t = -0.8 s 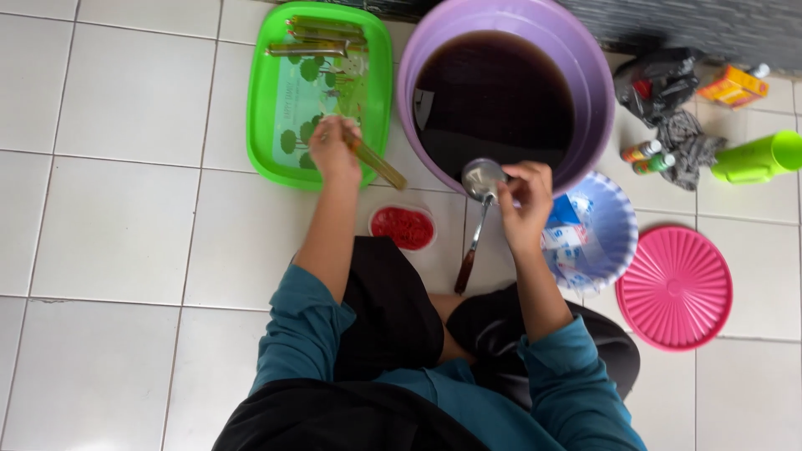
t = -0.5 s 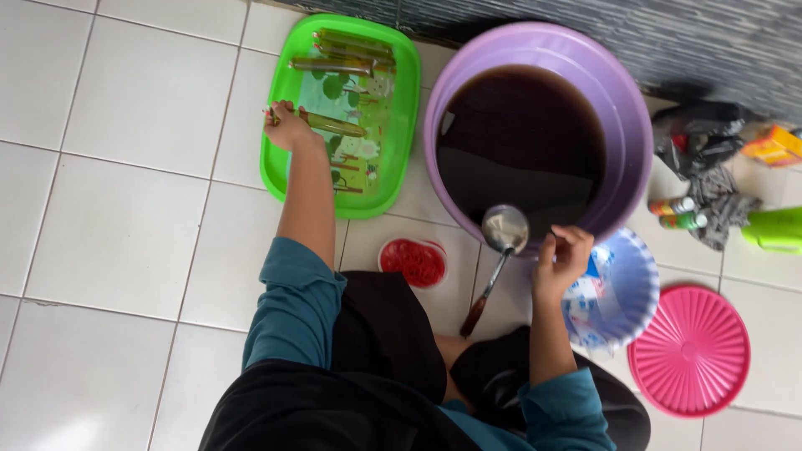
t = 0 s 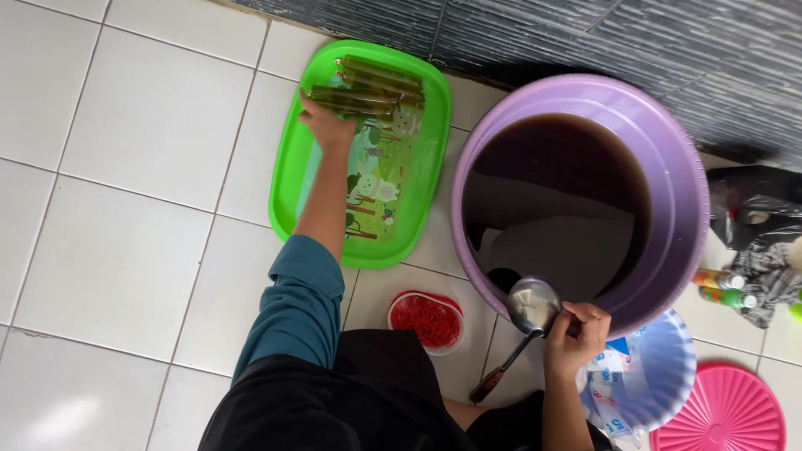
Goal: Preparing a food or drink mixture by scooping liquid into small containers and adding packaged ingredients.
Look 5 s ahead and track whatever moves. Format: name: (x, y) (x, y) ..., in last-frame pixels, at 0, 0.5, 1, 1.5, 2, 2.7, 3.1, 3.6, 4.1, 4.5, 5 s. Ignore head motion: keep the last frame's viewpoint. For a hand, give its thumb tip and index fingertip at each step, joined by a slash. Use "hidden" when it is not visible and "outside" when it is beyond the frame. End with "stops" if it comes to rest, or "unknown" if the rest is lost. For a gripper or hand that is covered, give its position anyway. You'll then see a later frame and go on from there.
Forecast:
filled brown ice pop tube: (351, 108) (362, 124) (357, 114) (345, 117) (414, 278) stops
filled brown ice pop tube: (355, 96) (365, 115) (358, 106) (345, 107) (418, 268) stops
clear plastic sleeve: hidden hidden hidden hidden hidden hidden hidden (714, 366) (528, 429) (506, 362) (507, 394)
left hand: (356, 124)/(296, 90) (355, 130)/(352, 105) (409, 122)/(418, 105) (398, 121)/(394, 112) (450, 210)/(446, 169) (432, 329)/(443, 317) (439, 328)/(453, 322) (469, 343)/(483, 335) (550, 424)/(568, 405) (492, 345)/(494, 334) (505, 367)/(489, 361)
right hand: (576, 310)/(567, 306) (577, 309)/(566, 304) (572, 308)/(561, 304) (576, 309)/(563, 307) (582, 302)/(576, 300) (640, 355)/(639, 347) (619, 350)/(615, 337) (713, 376)/(718, 362) outside (553, 414)/(561, 403) (597, 376)/(613, 361)

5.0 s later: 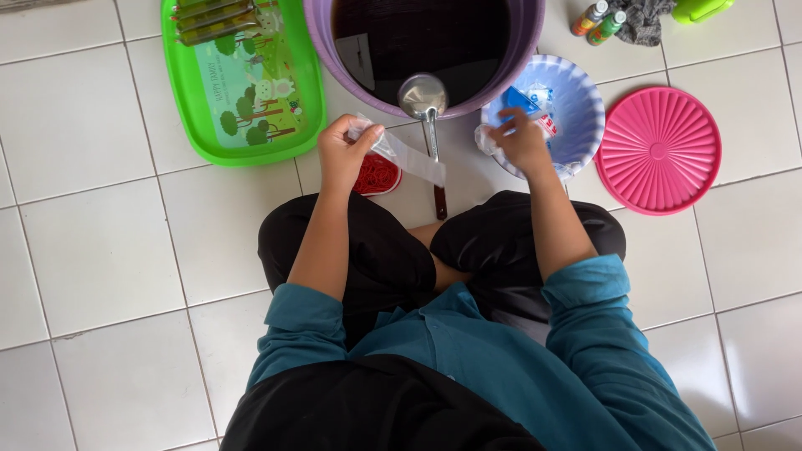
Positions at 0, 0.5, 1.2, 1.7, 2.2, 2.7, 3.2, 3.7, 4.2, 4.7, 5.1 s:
blue plastic funnel: (518, 103) (510, 112) (430, 111) (426, 114) (422, 119) (435, 104) (431, 109) (424, 107) (427, 116) (392, 97) (314, 76)
left hand: (384, 127)/(374, 131) (406, 132)/(387, 119) (423, 139)/(410, 126) (427, 138)/(409, 133) (424, 131)/(417, 132) (430, 139)/(428, 119) (428, 139)/(432, 128) (416, 130)/(413, 123) (425, 138)/(418, 132) (399, 110)/(392, 112) (336, 93)/(331, 90)
right hand: (486, 132)/(498, 118) (513, 124)/(524, 104) (443, 133)/(445, 128) (435, 138)/(436, 136) (432, 146)/(432, 142) (449, 122)/(443, 123) (444, 126)/(441, 128) (472, 131)/(480, 112) (425, 141)/(438, 135) (448, 184)/(449, 164) (432, 194)/(419, 179)

